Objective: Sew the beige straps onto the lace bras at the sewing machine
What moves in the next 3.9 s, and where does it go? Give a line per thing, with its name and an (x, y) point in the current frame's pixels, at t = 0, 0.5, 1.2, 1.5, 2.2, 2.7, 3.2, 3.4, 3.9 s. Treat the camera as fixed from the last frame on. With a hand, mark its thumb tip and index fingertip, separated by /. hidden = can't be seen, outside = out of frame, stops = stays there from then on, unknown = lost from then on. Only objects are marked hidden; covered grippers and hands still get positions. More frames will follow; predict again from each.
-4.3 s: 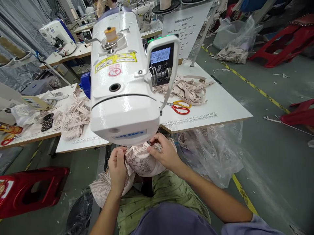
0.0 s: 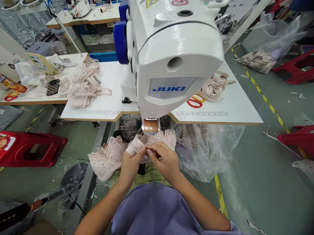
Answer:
beige lace bra: (143, 145) (145, 145) (148, 143) (151, 143) (154, 143) (152, 140) (148, 142) (147, 132) (146, 130)
left hand: (146, 148)/(148, 144) (148, 153)/(149, 151) (149, 149)/(150, 152) (153, 151)/(154, 149) (157, 151)/(156, 155) (159, 145)/(155, 146) (119, 153)/(123, 126) (145, 148)/(147, 128) (145, 144)/(150, 127)
right hand: (149, 150)/(146, 148) (153, 152)/(152, 155) (158, 151)/(154, 152) (161, 152)/(161, 151) (159, 153)/(160, 153) (158, 148)/(158, 151) (158, 139)/(155, 140) (159, 126)/(162, 129) (157, 124)/(155, 122)

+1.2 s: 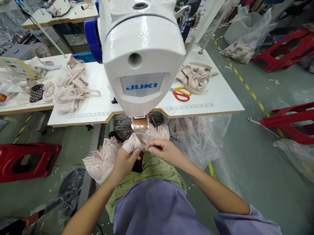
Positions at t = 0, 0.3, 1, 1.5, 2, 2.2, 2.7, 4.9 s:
beige lace bra: (140, 142) (142, 141) (145, 141) (143, 139) (136, 141) (136, 132) (136, 129) (143, 132)
left hand: (141, 148)/(142, 151) (144, 149)/(146, 147) (148, 149)/(148, 153) (149, 143)/(147, 144) (107, 156)/(111, 128) (136, 148)/(135, 127) (136, 143)/(140, 126) (141, 136)/(139, 125)
right hand: (149, 149)/(145, 150) (152, 149)/(153, 148) (151, 150)/(151, 150) (149, 146)/(149, 149) (145, 138)/(144, 139) (147, 124)/(150, 127) (146, 122)/(143, 121) unknown

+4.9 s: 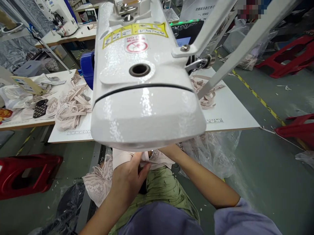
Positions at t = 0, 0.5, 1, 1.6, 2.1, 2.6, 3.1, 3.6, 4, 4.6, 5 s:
beige lace bra: (147, 158) (148, 158) (147, 158) (167, 182) (154, 172) (148, 170) (148, 168) (149, 166) (157, 163) (150, 171) (149, 170)
red and yellow scissors: (188, 111) (188, 111) (188, 111) (188, 111) (188, 111) (188, 111) (188, 111) (188, 111) (187, 105) (185, 187) (165, 190)
left hand: (145, 163)/(142, 149) (144, 163)/(140, 146) (144, 164)/(134, 146) (160, 208)/(158, 184) (155, 175)/(154, 187) (148, 177)/(151, 186) (147, 174)/(150, 180) (147, 172)/(150, 179) (146, 170)/(143, 179) (142, 169)/(143, 172) (142, 172)/(145, 181)

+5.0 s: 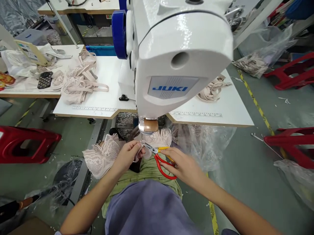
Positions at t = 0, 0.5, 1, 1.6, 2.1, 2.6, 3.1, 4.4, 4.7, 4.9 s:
beige lace bra: (150, 144) (145, 145) (143, 145) (142, 146) (157, 152) (144, 154) (145, 133) (147, 133) (149, 132) (150, 130)
red and yellow scissors: (162, 158) (161, 164) (158, 160) (189, 97) stops
left hand: (143, 144)/(144, 152) (138, 143)/(137, 150) (136, 142)/(136, 150) (147, 150)/(146, 159) (145, 159)/(155, 146) unknown
right hand: (164, 162)/(160, 154) (162, 169)/(157, 157) (157, 161)/(153, 154) (154, 151)/(149, 146) (165, 140)/(165, 144) (154, 156)/(151, 162) (156, 122)/(157, 122) (154, 109)/(152, 111) (152, 108)/(148, 108) (156, 106)/(154, 105)

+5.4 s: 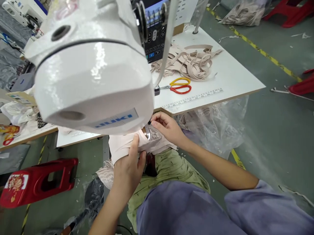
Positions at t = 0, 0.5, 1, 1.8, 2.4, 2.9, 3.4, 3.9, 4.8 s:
beige lace bra: (142, 142) (144, 141) (147, 144) (165, 161) (160, 163) (159, 163) (159, 159) (177, 157) (167, 136)
beige lace bra: hidden hidden hidden hidden hidden hidden hidden (118, 173) (146, 149)
left hand: (142, 152)/(135, 136) (145, 150)/(140, 133) (155, 160)/(139, 144) (170, 183)/(175, 171) (165, 185)/(166, 195) (163, 185)/(165, 195) (163, 182)/(163, 181) (144, 161)/(144, 152) unknown
right hand: (151, 122)/(151, 122) (151, 134)/(152, 131) (149, 146)/(152, 139) (178, 177)/(180, 183) (178, 183)/(172, 184) (176, 184)/(174, 185) (172, 178)/(170, 178) (273, 146)/(248, 137) (143, 164)/(139, 144)

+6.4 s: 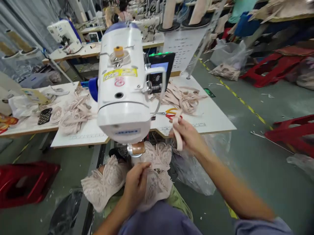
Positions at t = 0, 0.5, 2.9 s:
beige lace bra: (155, 186) (150, 175) (144, 179)
beige bra strap: (177, 133) (158, 154) (142, 155)
left hand: (147, 170)/(152, 166) (152, 168)/(159, 167) (136, 151)/(141, 148)
right hand: (173, 121)/(169, 122) (157, 151)/(156, 153) unknown

